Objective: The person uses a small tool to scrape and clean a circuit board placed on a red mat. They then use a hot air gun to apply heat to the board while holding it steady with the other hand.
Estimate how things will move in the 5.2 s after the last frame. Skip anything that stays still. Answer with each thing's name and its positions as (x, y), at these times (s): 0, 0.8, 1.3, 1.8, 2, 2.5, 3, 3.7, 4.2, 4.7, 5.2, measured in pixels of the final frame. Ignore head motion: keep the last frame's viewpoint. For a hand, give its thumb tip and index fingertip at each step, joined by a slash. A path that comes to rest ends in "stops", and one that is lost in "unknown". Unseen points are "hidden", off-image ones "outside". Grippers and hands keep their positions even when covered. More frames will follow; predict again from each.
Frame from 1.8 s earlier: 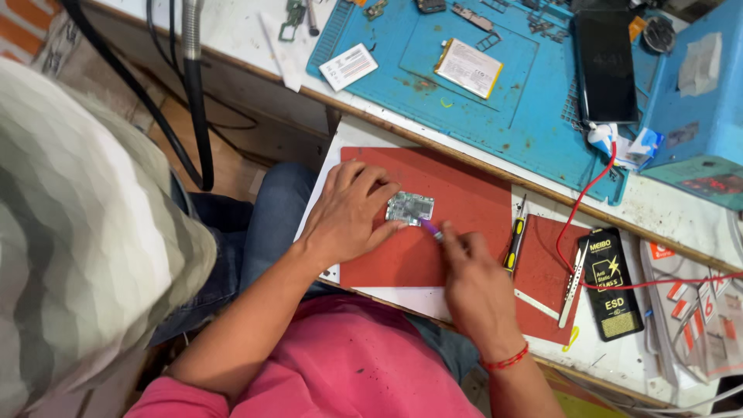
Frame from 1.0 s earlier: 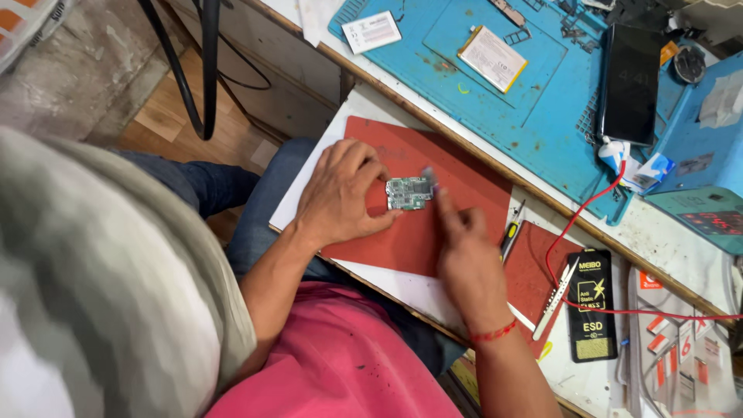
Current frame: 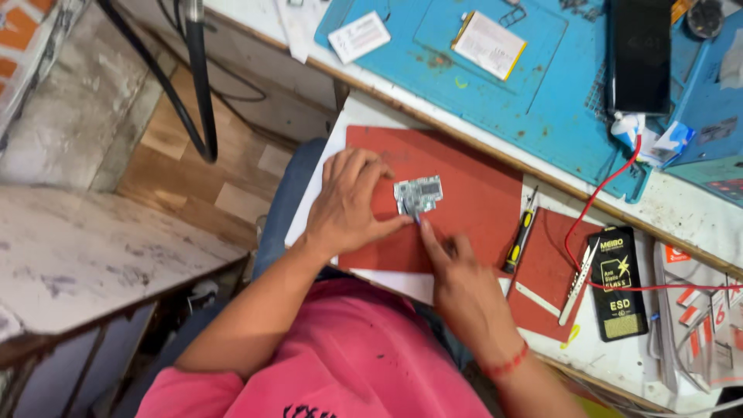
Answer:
purple toothbrush: (417, 217) (416, 210) (435, 218) (434, 209) (431, 213) (437, 211) (441, 204) (440, 198) (443, 202) (450, 204) (432, 213)
left hand: (407, 219)/(389, 173) (405, 212)/(393, 177) (406, 225)/(394, 184) (404, 222)/(391, 187) (405, 219)/(390, 184) (403, 225)/(394, 188) (404, 228)/(397, 177) (399, 223)/(397, 188) (404, 223)/(394, 181) (399, 225)/(392, 189) (399, 228)/(391, 192)
right hand: (450, 257)/(422, 211) (443, 258)/(425, 210) (450, 258)/(441, 208) (450, 257)/(439, 215) (450, 261)/(436, 214) (451, 258)/(440, 214) (455, 251)/(444, 210) (465, 252)/(448, 208) (457, 257)/(447, 212) (459, 257)/(455, 214) (450, 263)/(437, 215)

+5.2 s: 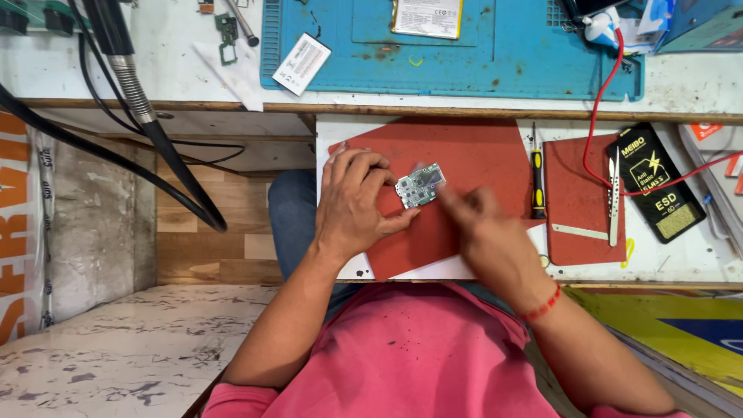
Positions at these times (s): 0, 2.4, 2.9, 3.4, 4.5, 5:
purple toothbrush: (437, 187) (417, 203) (418, 201) (423, 203) (419, 178) (421, 205)
right hand: (473, 225)/(443, 186) (441, 231)/(425, 203) (442, 234)/(427, 206) (444, 232)/(432, 205) (459, 223)/(429, 188) (463, 237)/(423, 200)

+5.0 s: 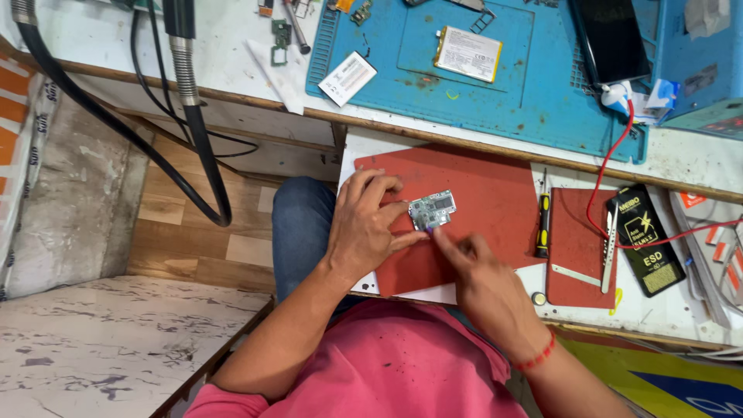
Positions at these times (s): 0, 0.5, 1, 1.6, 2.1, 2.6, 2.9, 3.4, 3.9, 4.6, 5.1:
purple toothbrush: (431, 228) (427, 224) (452, 213) (427, 229) (425, 225) (434, 224) (432, 228) (447, 226) (442, 215) (430, 218) (442, 215)
right hand: (467, 264)/(434, 223) (470, 262)/(438, 223) (484, 252)/(458, 213) (468, 268)/(437, 225) (468, 265)/(437, 223) (472, 259)/(444, 221) (465, 264)/(438, 223) (480, 259)/(448, 213) (478, 258)/(451, 217) (465, 253)/(437, 219) (479, 254)/(450, 218)

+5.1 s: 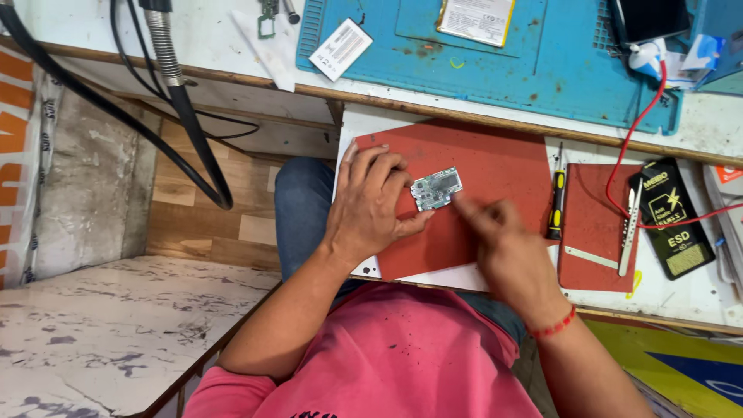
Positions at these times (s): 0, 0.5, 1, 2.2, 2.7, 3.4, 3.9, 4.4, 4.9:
purple toothbrush: (450, 195) (460, 179) (455, 173) (467, 177) (460, 176) (460, 176) (454, 179) (456, 180) (464, 176)
right hand: (489, 238)/(458, 199) (489, 226)/(466, 185) (486, 219)/(460, 177) (494, 227)/(473, 186) (485, 227)/(465, 187) (487, 225)/(466, 184) (482, 234)/(458, 190) (485, 228)/(461, 185) (489, 227)/(469, 185)

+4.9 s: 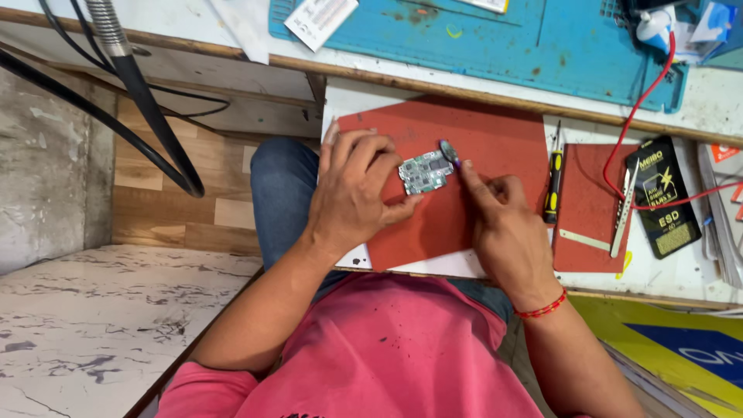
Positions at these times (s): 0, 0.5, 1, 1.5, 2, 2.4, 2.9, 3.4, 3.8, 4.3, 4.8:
purple toothbrush: (457, 163) (434, 181) (438, 180) (432, 183) (440, 179) (445, 162) (450, 164) (451, 170) (436, 193) (438, 195) (442, 185)
right hand: (484, 216)/(462, 173) (476, 221)/(443, 175) (474, 221)/(446, 183) (472, 228)/(439, 183) (480, 220)/(445, 179) (484, 217)/(456, 172) (489, 211)/(457, 168) (487, 220)/(460, 175) (470, 238)/(442, 195) (474, 240)/(446, 198) (473, 232)/(446, 190)

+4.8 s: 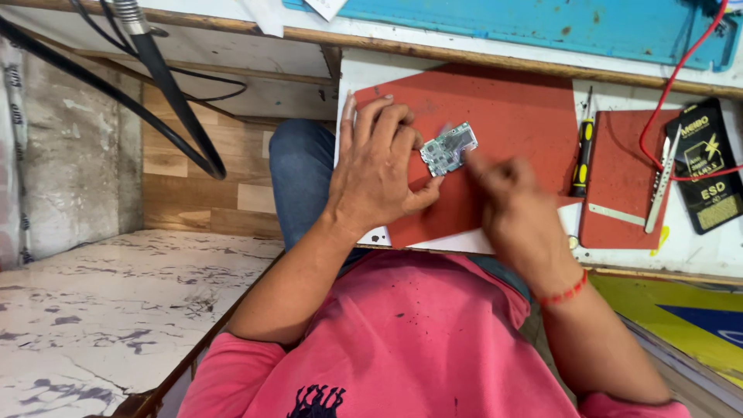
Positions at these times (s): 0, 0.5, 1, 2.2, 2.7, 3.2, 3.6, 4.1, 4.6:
purple toothbrush: (462, 152) (457, 158) (458, 155) (450, 185) (440, 168) (445, 162) (475, 132) (471, 133) (476, 128)
right hand: (495, 201)/(467, 157) (494, 202)/(461, 162) (494, 205)/(465, 160) (481, 220)/(451, 171) (485, 212)/(455, 169) (483, 203)/(454, 161) (498, 180)/(480, 138) stops

